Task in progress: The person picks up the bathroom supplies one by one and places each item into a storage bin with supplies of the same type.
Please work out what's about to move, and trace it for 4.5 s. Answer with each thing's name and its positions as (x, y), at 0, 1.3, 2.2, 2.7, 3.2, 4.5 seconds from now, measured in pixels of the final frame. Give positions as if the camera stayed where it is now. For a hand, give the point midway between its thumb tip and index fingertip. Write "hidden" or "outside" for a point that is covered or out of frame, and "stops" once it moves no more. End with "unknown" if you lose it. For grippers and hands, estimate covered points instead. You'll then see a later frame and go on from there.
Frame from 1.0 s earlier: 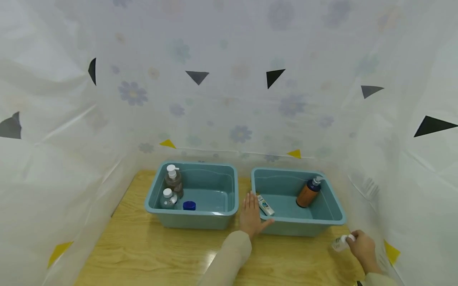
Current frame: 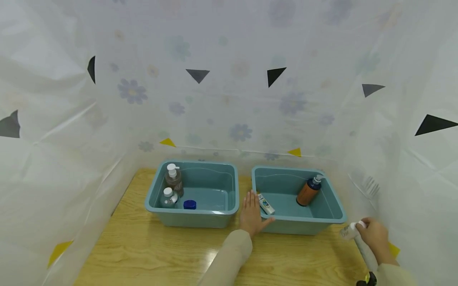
small clear bottle with white cap: (350, 231) (361, 203) (346, 199) (338, 210) (335, 213) (322, 213)
right hand: (364, 223) (373, 196) (358, 191) (349, 202) (347, 208) (331, 207)

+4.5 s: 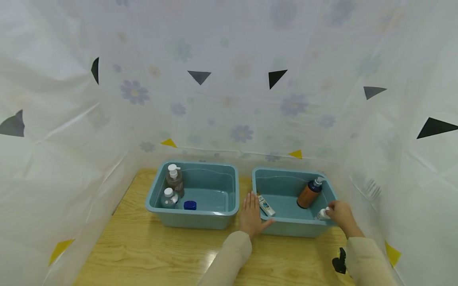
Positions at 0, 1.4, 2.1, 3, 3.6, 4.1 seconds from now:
small clear bottle with white cap: (323, 215) (292, 203) (290, 202) (285, 211) stops
right hand: (331, 210) (298, 197) (295, 196) (291, 204) stops

